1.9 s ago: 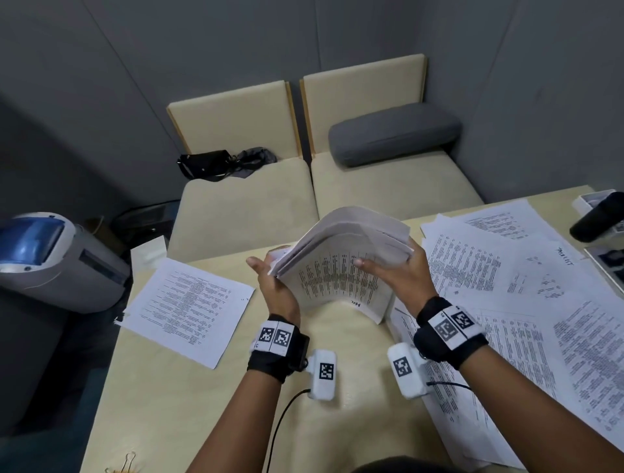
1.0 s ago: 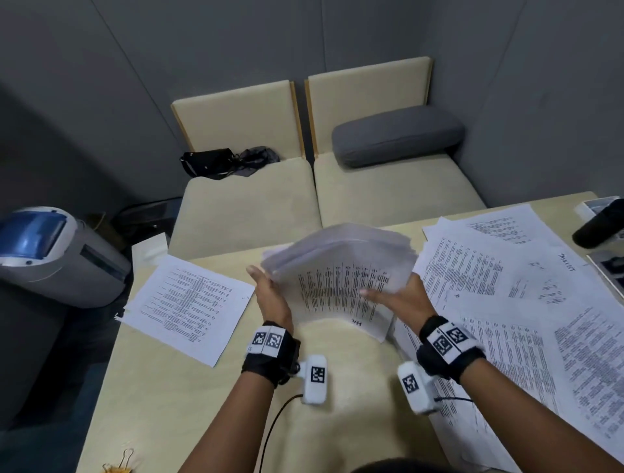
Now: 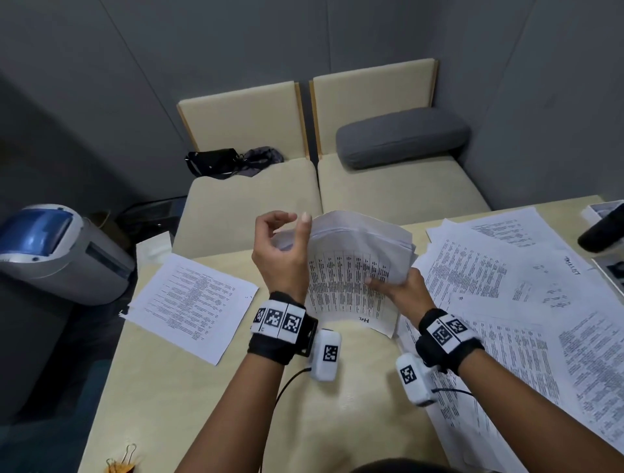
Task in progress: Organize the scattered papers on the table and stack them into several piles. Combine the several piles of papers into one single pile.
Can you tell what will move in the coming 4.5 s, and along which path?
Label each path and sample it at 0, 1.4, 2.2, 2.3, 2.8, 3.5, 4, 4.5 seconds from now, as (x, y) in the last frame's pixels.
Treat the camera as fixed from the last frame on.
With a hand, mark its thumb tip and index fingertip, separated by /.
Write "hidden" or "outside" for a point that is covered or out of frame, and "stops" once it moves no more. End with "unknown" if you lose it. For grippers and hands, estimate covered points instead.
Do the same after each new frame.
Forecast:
paper stack marked HR: (349, 273) (335, 284) (345, 351) (343, 352) (343, 351) (326, 350) (313, 343) (308, 342)
printed table sheet: (517, 356) (517, 356) (517, 356) (517, 356) (517, 356) (525, 367) (556, 369) (623, 309)
left hand: (306, 214)/(293, 218) (310, 289)/(307, 281) (294, 353)/(295, 360) (293, 358)/(292, 364) (305, 343)/(314, 362) (304, 367)/(294, 355) (366, 336)/(360, 324) (420, 306)/(391, 293)
right hand: (365, 280)/(374, 274) (367, 305)/(374, 282) (386, 358)/(398, 338) (386, 359)/(397, 342) (366, 372)/(379, 355) (508, 351)/(517, 338) (533, 382)/(565, 371) (568, 338)/(578, 336)

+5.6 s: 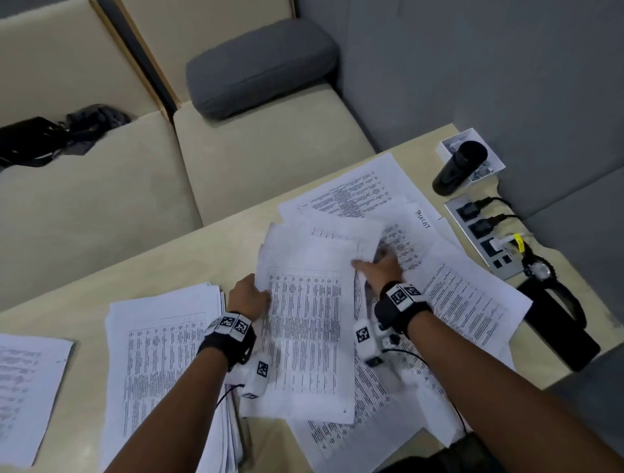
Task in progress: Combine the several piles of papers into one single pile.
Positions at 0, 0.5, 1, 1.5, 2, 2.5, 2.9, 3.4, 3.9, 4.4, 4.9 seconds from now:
printed table sheet: (304, 327) (296, 327) (259, 366) (289, 383) (287, 391) (292, 379) (282, 385) hidden hidden hidden hidden
printed table sheet: (341, 232) (370, 224) (322, 317) (347, 337) (346, 328) (365, 274) (347, 315) (304, 368) (304, 366) (247, 322) hidden
printed text sheet: (466, 304) (466, 304) (466, 304) (466, 304) (466, 304) (466, 304) (457, 304) (446, 305) (403, 324) (402, 285) (320, 274)
left hand: (266, 291)/(262, 289) (250, 297)/(248, 295) (239, 304)/(265, 314) (246, 370)/(245, 358) (243, 382)/(241, 370) (252, 366)/(248, 364) (258, 355)/(247, 342) (276, 355)/(270, 360) (274, 348)/(265, 348) (209, 329)/(211, 330) (278, 310)/(281, 334)
right hand: (353, 263)/(374, 253) (395, 202)/(393, 193) (353, 269)/(363, 254) (358, 320)/(363, 304) (366, 297)/(370, 283) (433, 244)/(434, 222) (373, 270)/(373, 256) (368, 313)/(373, 305) (437, 334)/(468, 316) (447, 265)/(446, 256) (368, 242)/(376, 250)

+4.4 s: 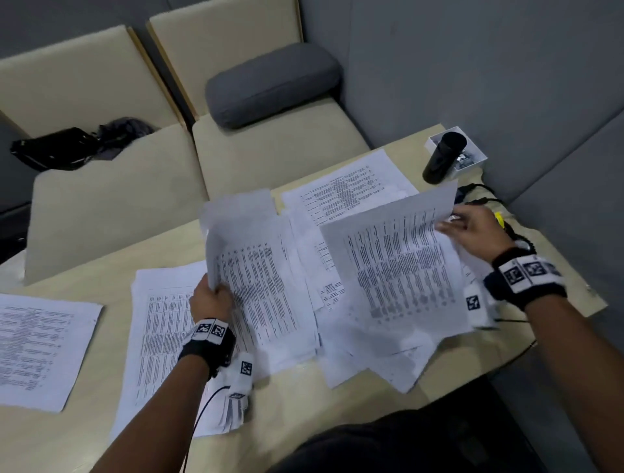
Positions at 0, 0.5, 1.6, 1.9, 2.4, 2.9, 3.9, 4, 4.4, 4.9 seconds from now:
printed text sheet: (398, 268) (323, 255) (300, 281) (289, 243) (290, 246) (274, 240) (235, 255) (229, 245) hidden hidden
sheets headed task list: (322, 268) (322, 268) (322, 268) (322, 268) (322, 268) (378, 274) (383, 276) (374, 265) (335, 267) (342, 300)
left hand: (223, 289)/(225, 290) (283, 268)/(286, 289) (277, 270)/(267, 267) (259, 244)/(248, 227) (266, 250)/(260, 225) (241, 250)/(237, 259) (199, 262)/(200, 255) (197, 246)/(197, 247) (276, 244)/(287, 247) (287, 290)/(289, 282)
right hand: (428, 225)/(426, 217) (362, 212)/(369, 219) (343, 246)/(348, 223) (335, 222)/(359, 212) (320, 244)/(327, 220) (366, 257)/(366, 241) (412, 239)/(429, 230) (411, 233)/(432, 227) (342, 202)/(363, 199) (321, 225)/(341, 193)

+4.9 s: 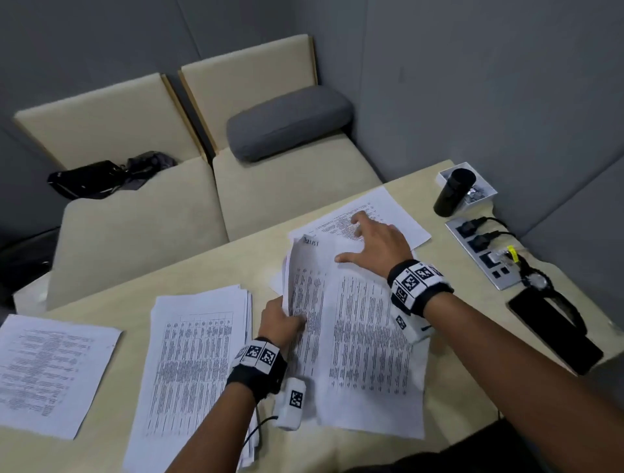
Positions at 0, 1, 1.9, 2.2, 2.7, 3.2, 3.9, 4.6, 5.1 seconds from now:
sheets headed task list: (356, 332) (341, 323) (333, 285) (318, 307) (275, 358) (271, 363) (265, 375) (264, 349) hidden
printed list sheets: (359, 219) (359, 219) (359, 219) (359, 219) (354, 248) (330, 307) (310, 347) (375, 250) (334, 337)
left hand: (302, 319)/(303, 311) (311, 340)/(302, 317) (297, 285)/(292, 282) (283, 292)/(283, 292) (237, 349)/(232, 364) (240, 349)/(233, 361) (241, 349)/(234, 361) (226, 335)/(221, 347) (289, 327)/(294, 329)
right hand: (336, 256)/(355, 226) (366, 322)/(377, 300) (349, 285)/(362, 277) (354, 279)/(359, 264) (374, 310)/(382, 291) (359, 316)/(369, 271) (351, 332)/(360, 297) (398, 245)/(409, 225) (359, 311)/(363, 301)

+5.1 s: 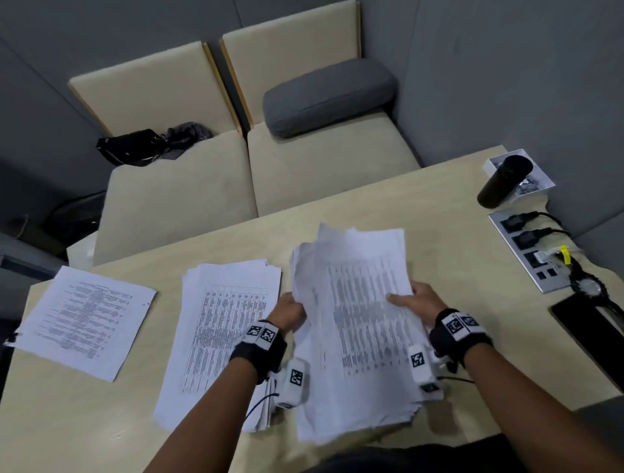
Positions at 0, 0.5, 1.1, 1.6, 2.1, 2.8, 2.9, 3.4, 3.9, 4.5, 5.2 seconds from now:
printed sheets with black clip: (84, 321) (84, 321) (84, 321) (84, 321) (84, 321) (84, 321) (84, 321) (84, 321) (84, 321) (46, 333) (222, 319)
printed list sheets: (363, 322) (350, 289) (344, 250) (339, 239) (328, 236) (308, 248) (287, 270) (186, 350) (190, 350) (198, 335) hidden
left hand: (312, 306)/(316, 309) (321, 282)/(309, 273) (306, 237)/(295, 227) (284, 194)/(286, 206) (260, 195)/(266, 208) (253, 239)/(263, 240) (260, 274)/(252, 262) (165, 321)/(164, 319) (195, 315)/(188, 306) (110, 336)/(98, 326) (236, 379)/(240, 375)
right hand: (385, 298)/(390, 288) (373, 282)/(382, 265) (362, 252)/(376, 231) (345, 257)/(362, 238) (341, 243)/(352, 232) (334, 234)/(345, 227) (318, 245)/(324, 238) (249, 314)/(273, 285) (233, 303)/(259, 315) (250, 287)/(265, 273) (267, 286)/(276, 293)

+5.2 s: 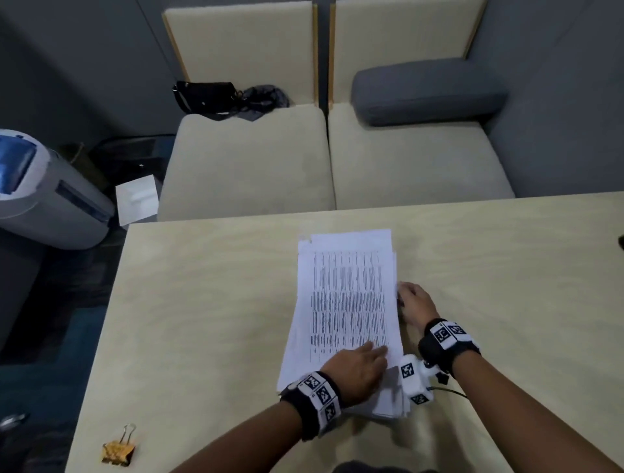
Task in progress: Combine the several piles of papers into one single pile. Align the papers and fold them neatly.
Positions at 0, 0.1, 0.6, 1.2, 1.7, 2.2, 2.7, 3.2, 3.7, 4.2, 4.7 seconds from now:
printed sheets with black clip: (346, 307) (344, 312) (342, 315) (346, 315) (345, 323) (346, 328) (348, 335) (373, 301) (385, 300) (389, 316) (380, 310)
left hand: (382, 377)/(375, 371) (382, 363)/(371, 355) (298, 252)/(289, 249) (278, 253)/(272, 258) (284, 333)/(274, 340) (306, 369)/(291, 370) (317, 374)/(298, 359) (335, 363)/(330, 341) (359, 312)/(352, 281) (369, 303)/(370, 286) (361, 300)/(357, 279)
right hand: (396, 283)/(394, 290) (397, 284)/(395, 292) (382, 264)/(413, 260) (406, 268)/(418, 271) (403, 340)/(410, 353) (391, 377)/(396, 395) (382, 398)/(395, 384) (426, 329)/(420, 301) (414, 315)/(423, 284) (417, 289)/(423, 214) (379, 288)/(369, 267)

